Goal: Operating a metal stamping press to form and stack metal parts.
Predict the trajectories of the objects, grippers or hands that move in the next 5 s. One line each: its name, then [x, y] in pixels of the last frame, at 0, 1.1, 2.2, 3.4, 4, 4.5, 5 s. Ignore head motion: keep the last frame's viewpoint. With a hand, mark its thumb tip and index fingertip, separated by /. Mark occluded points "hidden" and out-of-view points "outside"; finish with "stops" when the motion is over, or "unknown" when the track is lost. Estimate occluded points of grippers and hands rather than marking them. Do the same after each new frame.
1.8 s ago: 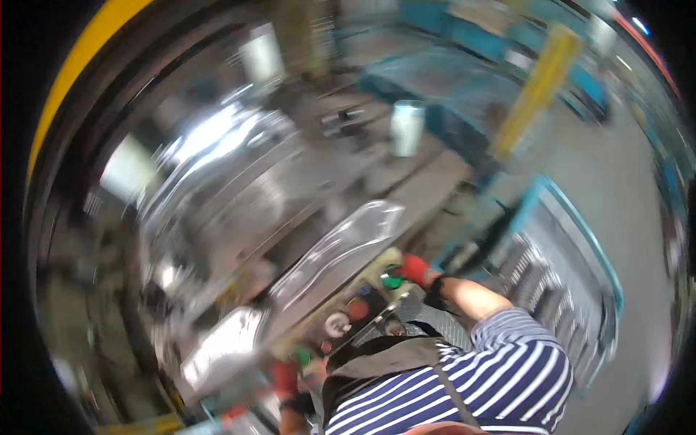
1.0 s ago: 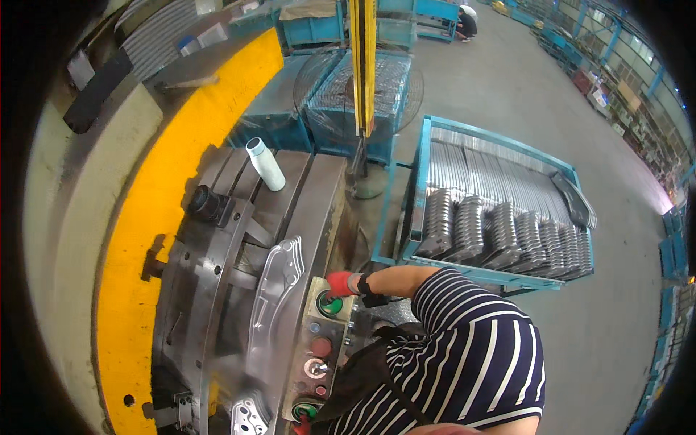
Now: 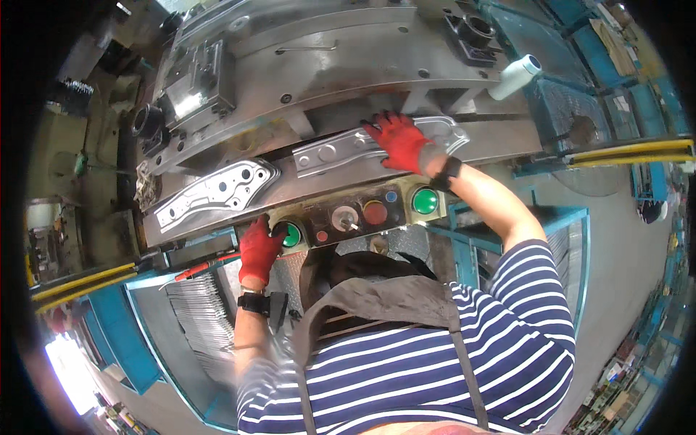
stamped metal bracket: outside outside outside [200, 198] [219, 191] stops
stamped metal bracket: [375, 144] [415, 42] [432, 57] [440, 36] [420, 7] outside outside
left hand: [286, 228]/[268, 218] [444, 150]/[408, 77] [277, 2]/outside [183, 215]/[174, 179] [218, 216]/[193, 181] [207, 236]/[173, 220] [231, 238]/[200, 222]
right hand: [388, 158]/[369, 123] [402, 13]/[385, 8] [428, 32]/[419, 23] [434, 14]/[416, 14] [403, 16]/outside outside outside

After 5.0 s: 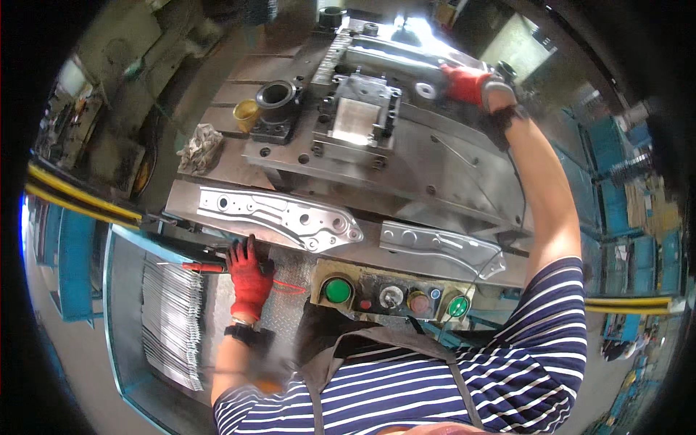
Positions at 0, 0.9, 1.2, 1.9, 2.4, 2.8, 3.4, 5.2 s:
stamped metal bracket: [408, 58] [443, 75] stops
stamped metal bracket: [444, 247] [444, 247] [444, 247] [444, 247] [439, 243] [438, 248] [491, 211] [519, 194]
left hand: [273, 267]/[249, 235] [322, 276]/[315, 262] [319, 273]/[311, 259] [313, 278]/[307, 263] [340, 289]/[322, 258] [349, 290]/[338, 257] [451, 328]/[471, 273] [460, 123]/[484, 75]
right hand: [451, 88]/[440, 67] [442, 299]/[447, 301] [441, 300]/[445, 303] [448, 303]/[451, 306] [444, 257]/[443, 236] [445, 262]/[437, 234] [491, 238]/[501, 206] [540, 173]/[529, 170]

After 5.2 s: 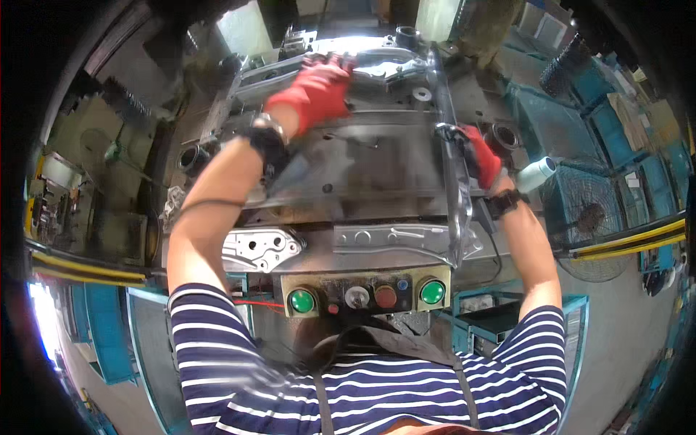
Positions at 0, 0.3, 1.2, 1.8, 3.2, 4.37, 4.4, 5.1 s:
stamped metal bracket: [353, 70] [341, 70] [231, 249] [245, 244] stops
stamped metal bracket: [451, 158] [450, 154] [465, 158] [412, 104] [335, 77] stops
left hand: [347, 113]/[353, 56] [329, 81]/[338, 51] [223, 255]/[224, 224] [241, 265]/[228, 229] [300, 298]/[291, 286] [296, 297]/[286, 285] [299, 296]/[289, 285] [312, 303]/[293, 274]
right hand: [457, 126]/[446, 128] [450, 139]/[442, 130] [477, 128]/[463, 122] [418, 115]/[414, 85] [465, 280]/[468, 267] [435, 286]/[443, 284] [437, 287]/[444, 285] [415, 254]/[408, 221]

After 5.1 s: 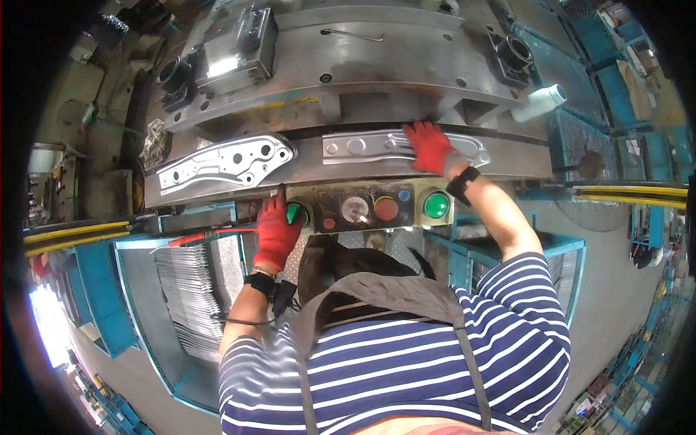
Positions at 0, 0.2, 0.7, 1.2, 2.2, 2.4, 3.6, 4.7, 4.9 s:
stamped metal bracket: outside outside outside outside outside outside [220, 167] stops
stamped metal bracket: [400, 147] [395, 139] [472, 40] [464, 51] [458, 56] [456, 59] [441, 22] outside outside
left hand: [303, 219]/[281, 188] [338, 225]/[329, 187] [504, 150]/[474, 66] [489, 157]/[467, 97] outside outside [222, 190]/[201, 151] [298, 227]/[277, 211] [295, 226]/[275, 213]
right hand: [414, 162]/[407, 127] [415, 168]/[416, 122] [480, 14]/[462, 10] [470, 33]/[455, 31] [464, 36]/[450, 37] [469, 31]/[451, 34] [446, 14]/[441, 3] [409, 41]/[403, 8] [495, 149]/[510, 129]

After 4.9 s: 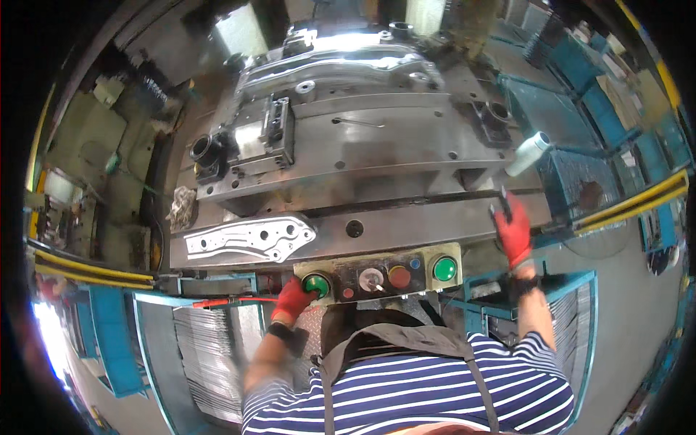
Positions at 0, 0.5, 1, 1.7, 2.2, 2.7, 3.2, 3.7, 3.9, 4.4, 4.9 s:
stamped metal bracket: [250, 237] [250, 237] [250, 237] [250, 237] [236, 237] [237, 235] [221, 224] [374, 140] [453, 165] [467, 130] [461, 132]
left hand: [318, 294]/[298, 282] [314, 290]/[296, 279] [316, 288]/[302, 281] [321, 286]/[302, 277] [318, 290]/[297, 272] [287, 274]/[263, 262] [296, 284]/[265, 258] [411, 264]/[386, 206] [466, 226]/[457, 175] [492, 189]/[474, 149] [474, 194]/[462, 156]
right hand: [495, 211]/[506, 191] [446, 272]/[454, 262] [447, 268]/[455, 257] [454, 267]/[459, 255] [278, 245]/[261, 208] [256, 248]/[237, 213] [250, 254]/[235, 204] [374, 179]/[397, 130] [459, 156]/[450, 137] [464, 144]/[454, 113] [469, 122]/[452, 122]

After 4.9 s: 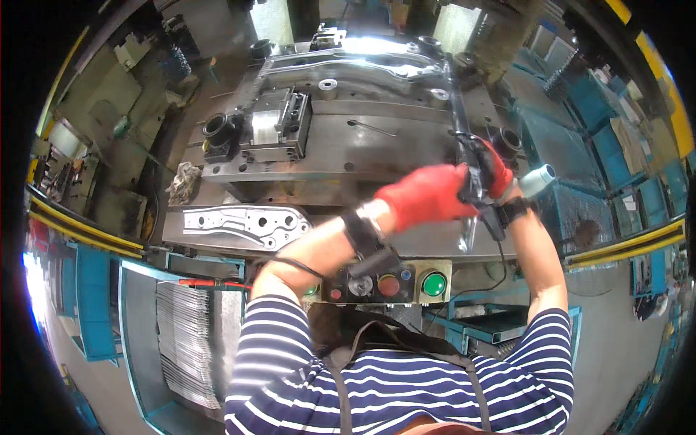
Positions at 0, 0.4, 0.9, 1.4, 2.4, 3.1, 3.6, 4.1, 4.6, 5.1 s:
stamped metal bracket: [463, 152] [458, 154] [462, 152] [463, 152] [274, 171] [238, 232] [263, 216] [247, 235] [256, 210] [250, 216]
stamped metal bracket: [353, 67] [351, 68] [353, 65] [252, 182] [247, 238] hidden hidden hidden hidden hidden
stack of stamped metal brackets: [246, 224] [246, 224] [246, 224] [246, 224] [246, 224] [264, 229] [287, 203] [274, 228] [279, 195] [273, 200]
left hand: [468, 214]/[461, 176] [330, 80]/[336, 44] [335, 60]/[344, 35] [234, 194]/[228, 147] [254, 256]/[215, 253] [241, 241]/[250, 231] [265, 218]/[266, 225] [240, 235]/[250, 231] [250, 201]/[247, 233] [241, 212]/[243, 237]
right hand: [471, 143]/[456, 141] [467, 144]/[455, 145] [464, 146]/[452, 143] [470, 139]/[455, 136] [321, 222]/[302, 174] [253, 234]/[239, 208] [291, 200]/[283, 188] [269, 224]/[270, 205] [279, 191]/[281, 199] [273, 201]/[273, 206]

